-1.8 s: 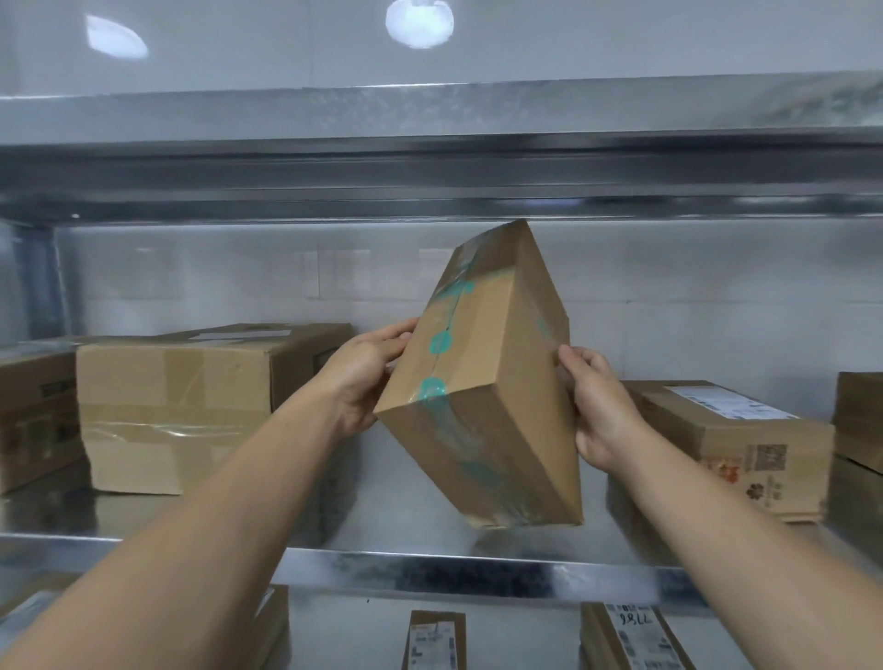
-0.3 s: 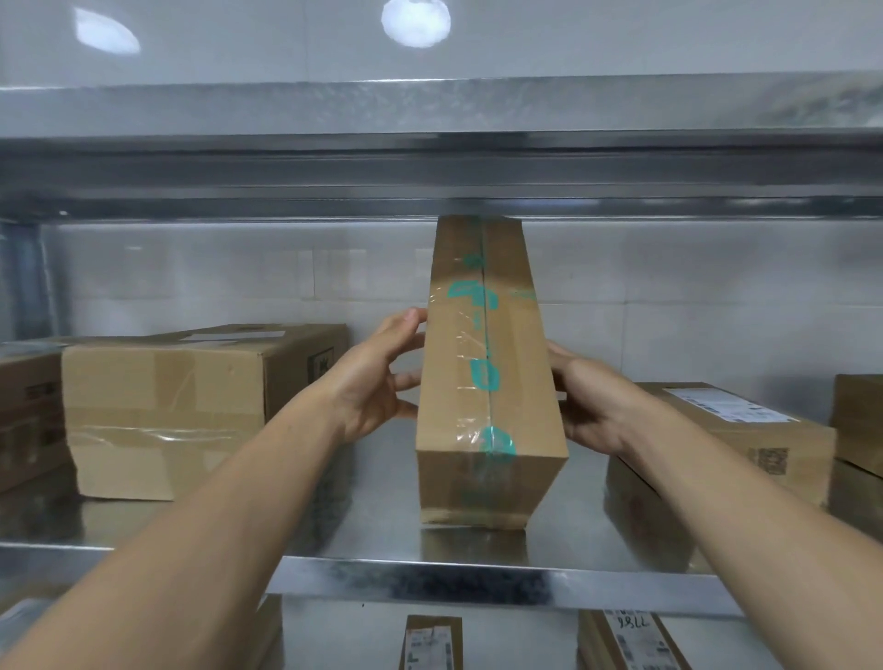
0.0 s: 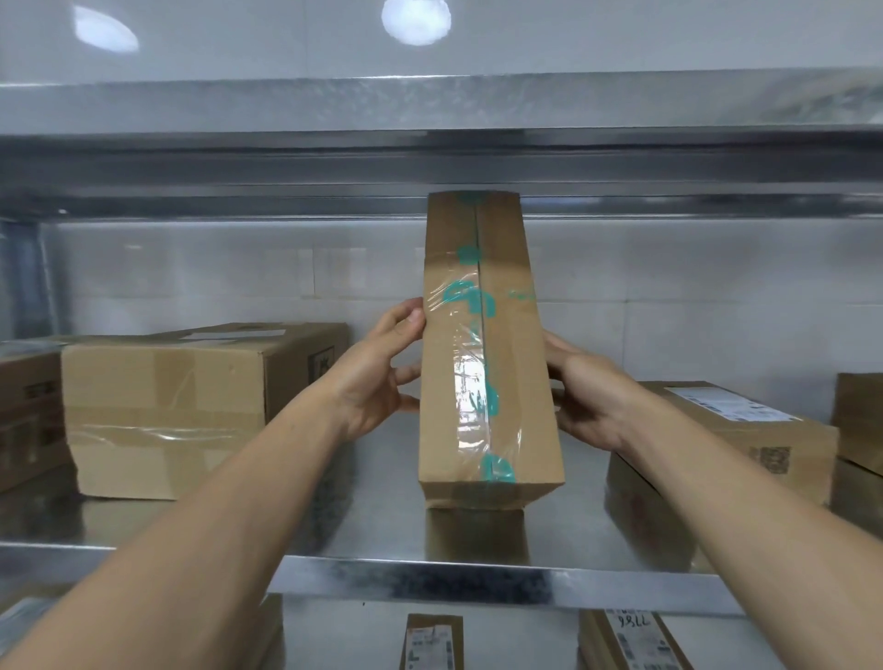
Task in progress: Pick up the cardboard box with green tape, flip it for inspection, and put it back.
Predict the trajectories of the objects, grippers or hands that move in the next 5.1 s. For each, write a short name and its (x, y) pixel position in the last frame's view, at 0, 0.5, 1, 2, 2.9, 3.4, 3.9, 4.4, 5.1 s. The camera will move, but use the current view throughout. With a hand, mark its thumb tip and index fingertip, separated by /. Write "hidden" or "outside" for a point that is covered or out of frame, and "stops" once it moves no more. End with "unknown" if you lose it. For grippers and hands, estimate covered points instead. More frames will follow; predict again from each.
cardboard box with green tape: (486, 354) (479, 342) (473, 347) (489, 328) (504, 337) (520, 388) (536, 388) (512, 414) (486, 442)
left hand: (431, 313)/(439, 306) (412, 302)/(431, 292) (417, 315)/(425, 301) (423, 304)/(431, 306) (442, 321)/(462, 326) (438, 340)/(448, 315) (445, 351)/(442, 358) (428, 352)/(433, 366) (416, 372)/(430, 394)
right hand: (519, 340)/(499, 330) (519, 340)/(504, 319) (525, 358)/(510, 325) (543, 325)/(515, 329) (528, 332)/(513, 327) (550, 335)/(521, 359) (563, 342)/(584, 393) (563, 351)/(568, 380) (559, 346)/(532, 406)

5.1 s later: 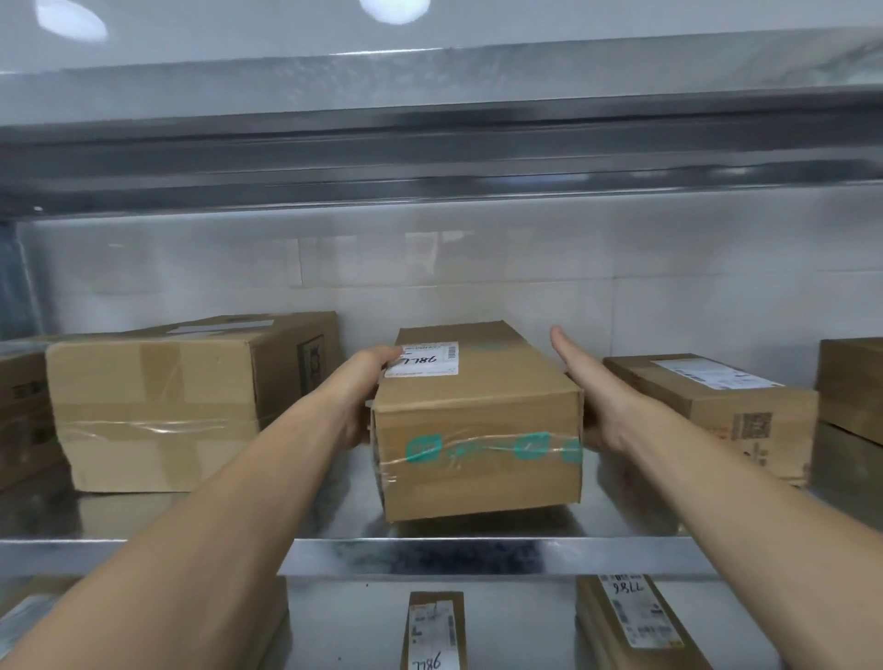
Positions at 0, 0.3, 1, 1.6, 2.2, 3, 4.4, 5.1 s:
cardboard box with green tape: (476, 421) (466, 428) (464, 442) (469, 446) (467, 444) (457, 427) (467, 435) (473, 437)
left hand: (404, 355)/(420, 377) (402, 357)/(424, 383) (411, 383)/(413, 401) (410, 392)/(413, 412) (408, 388)/(413, 408) (383, 374)/(400, 397) (435, 328)/(437, 364) (437, 340)/(441, 366)
right hand: (545, 323)/(521, 384) (527, 348)/(506, 396) (479, 376)/(489, 407) (480, 390)/(490, 415) (481, 384)/(488, 413) (500, 381)/(493, 414) (455, 322)/(465, 366) (467, 343)/(477, 372)

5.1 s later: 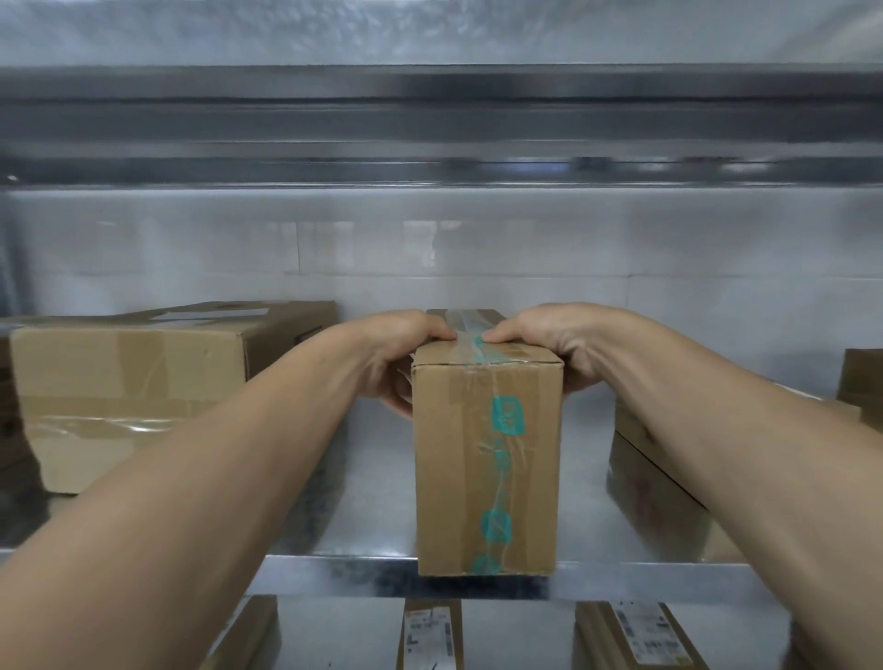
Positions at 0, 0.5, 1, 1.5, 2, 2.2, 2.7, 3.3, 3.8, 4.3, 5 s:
cardboard box with green tape: (486, 445) (487, 444) (498, 442) (503, 437) (487, 453) (489, 462) (492, 475) (494, 479) (494, 477) (494, 472) (488, 447)
left hand: (449, 337)/(451, 365) (452, 334)/(450, 366) (441, 314)/(433, 360) (418, 395)/(408, 444) (419, 375)/(405, 408) (423, 375)/(403, 407) (433, 392)/(421, 412) (431, 394)/(428, 415) (431, 393)/(427, 415) (432, 377)/(420, 416) (391, 350)/(402, 367)
right hand: (483, 342)/(494, 375) (485, 339)/(491, 371) (498, 333)/(497, 363) (547, 347)/(536, 380) (553, 334)/(547, 399) (524, 360)/(527, 405) (508, 398)/(519, 427) (513, 399)/(524, 428) (510, 396)/(519, 431) (515, 391)/(518, 422) (507, 396)/(498, 371)

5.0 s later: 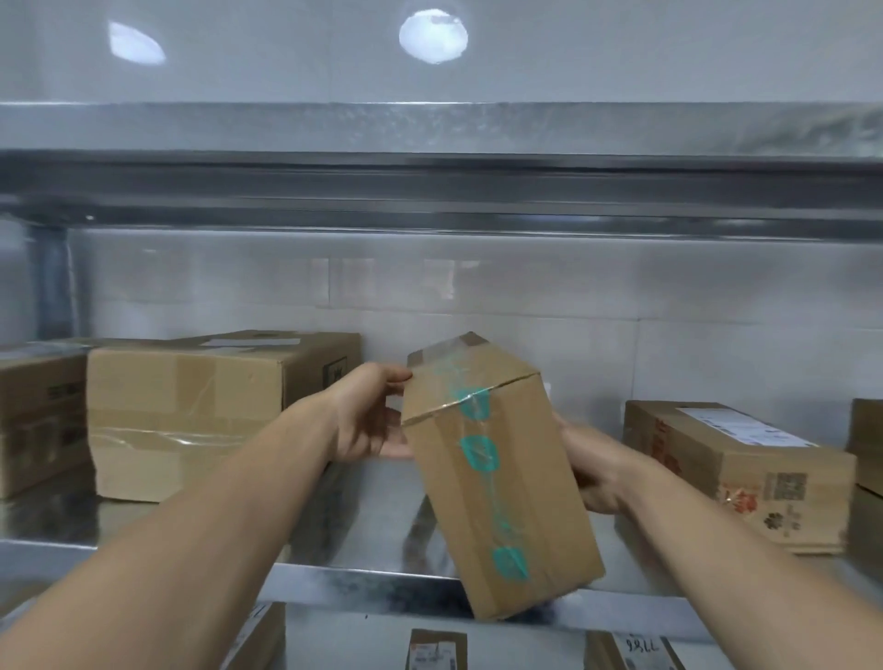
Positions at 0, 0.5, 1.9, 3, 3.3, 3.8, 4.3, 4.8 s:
cardboard box with green tape: (497, 477) (479, 485) (490, 359) (487, 395) (485, 402) (486, 398) (489, 395) (503, 333)
left hand: (411, 381)/(420, 397) (449, 356)/(447, 393) (466, 335)/(448, 306) (441, 252)/(438, 329) (456, 215)/(439, 280) (460, 256)/(459, 276) (461, 248)/(447, 267) (475, 238)/(464, 256)
right hand: (516, 429)/(508, 405) (513, 357)/(507, 413) (499, 336)/(500, 328) (559, 240)/(516, 303) (519, 203)/(509, 274) (503, 247)/(504, 266) (503, 250)/(504, 264) (524, 234)/(526, 253)

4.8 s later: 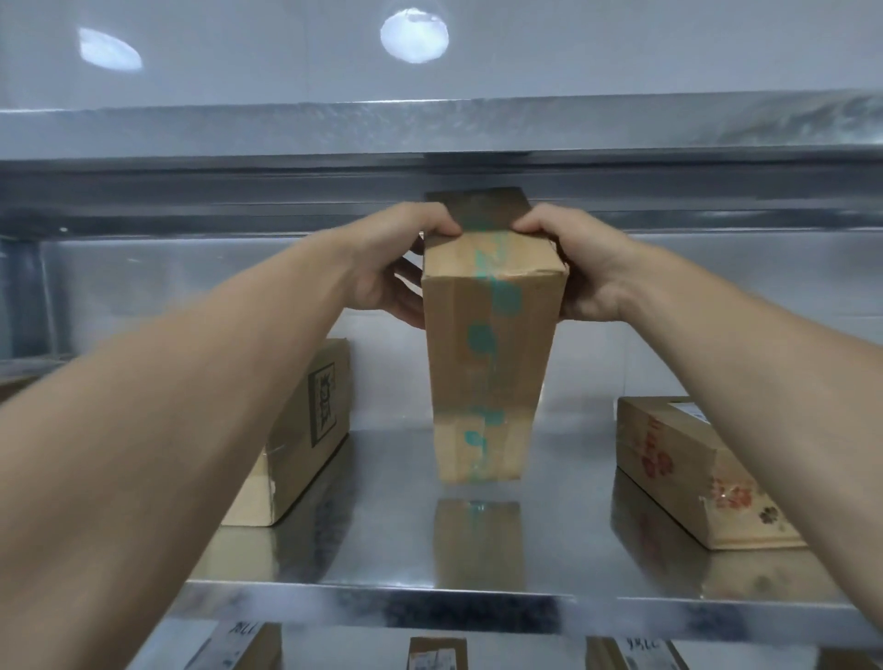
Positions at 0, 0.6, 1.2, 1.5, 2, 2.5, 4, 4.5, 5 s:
cardboard box with green tape: (488, 334) (481, 412) (488, 475) (475, 476) (484, 478) (501, 472) (470, 478) (457, 478) (452, 475)
left hand: (456, 239)/(446, 257) (402, 301)/(436, 361) (462, 363)/(456, 405) (451, 373)/(456, 410) (453, 358)/(452, 407) (418, 431)/(412, 478) (400, 415)/(407, 434) (395, 417)/(409, 436) (403, 422)/(410, 442)
right hand: (506, 232)/(509, 252) (553, 308)/(507, 330) (479, 358)/(476, 388) (470, 372)/(477, 393) (486, 377)/(484, 401) (518, 375)/(513, 402) (536, 411)/(510, 434) (528, 403)/(496, 425) (513, 403)/(490, 421)

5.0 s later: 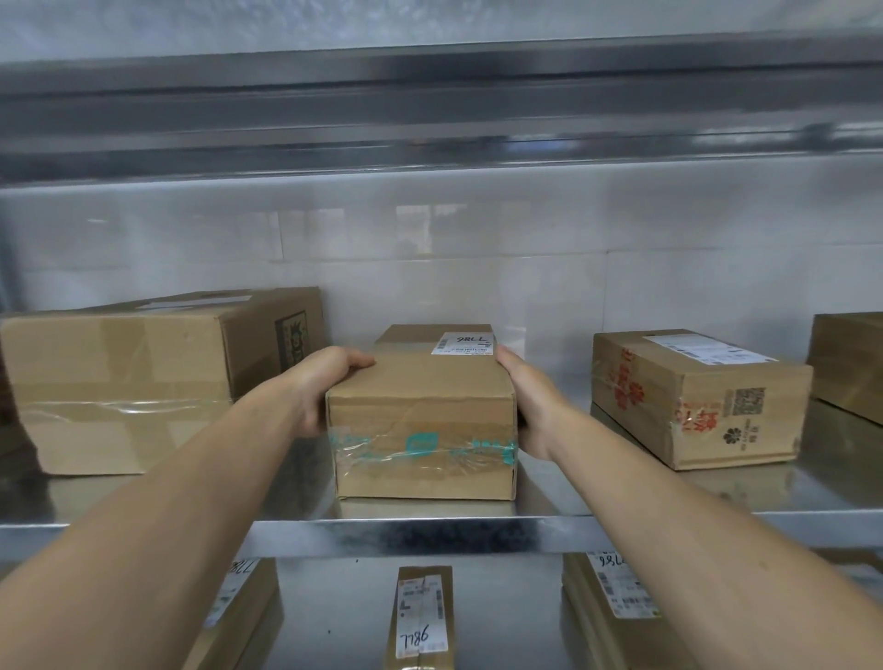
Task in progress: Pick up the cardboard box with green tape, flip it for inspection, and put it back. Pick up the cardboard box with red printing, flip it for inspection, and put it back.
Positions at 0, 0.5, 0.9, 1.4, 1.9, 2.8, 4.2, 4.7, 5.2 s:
cardboard box with green tape: (424, 413) (415, 409) (416, 409) (416, 411) (414, 408) (486, 404) stops
cardboard box with red printing: (698, 398) (698, 398) (698, 398) (698, 398) (698, 398) (698, 398) (740, 400) (751, 395) (752, 349)
left hand: (374, 365)/(381, 384) (369, 363)/(373, 381) (369, 362)/(375, 377) (371, 361)/(371, 376) (373, 360)/(373, 378) (538, 269)/(537, 275) (637, 355)/(634, 372) (637, 350)/(637, 367) (629, 332)/(619, 315)
right hand: (486, 341)/(464, 362) (479, 346)/(461, 363) (478, 347)/(461, 365) (478, 351)/(465, 367) (477, 349)/(471, 368) (634, 280)/(629, 285) (737, 353)/(730, 369) (737, 350)/(739, 371) (742, 334)/(722, 336)

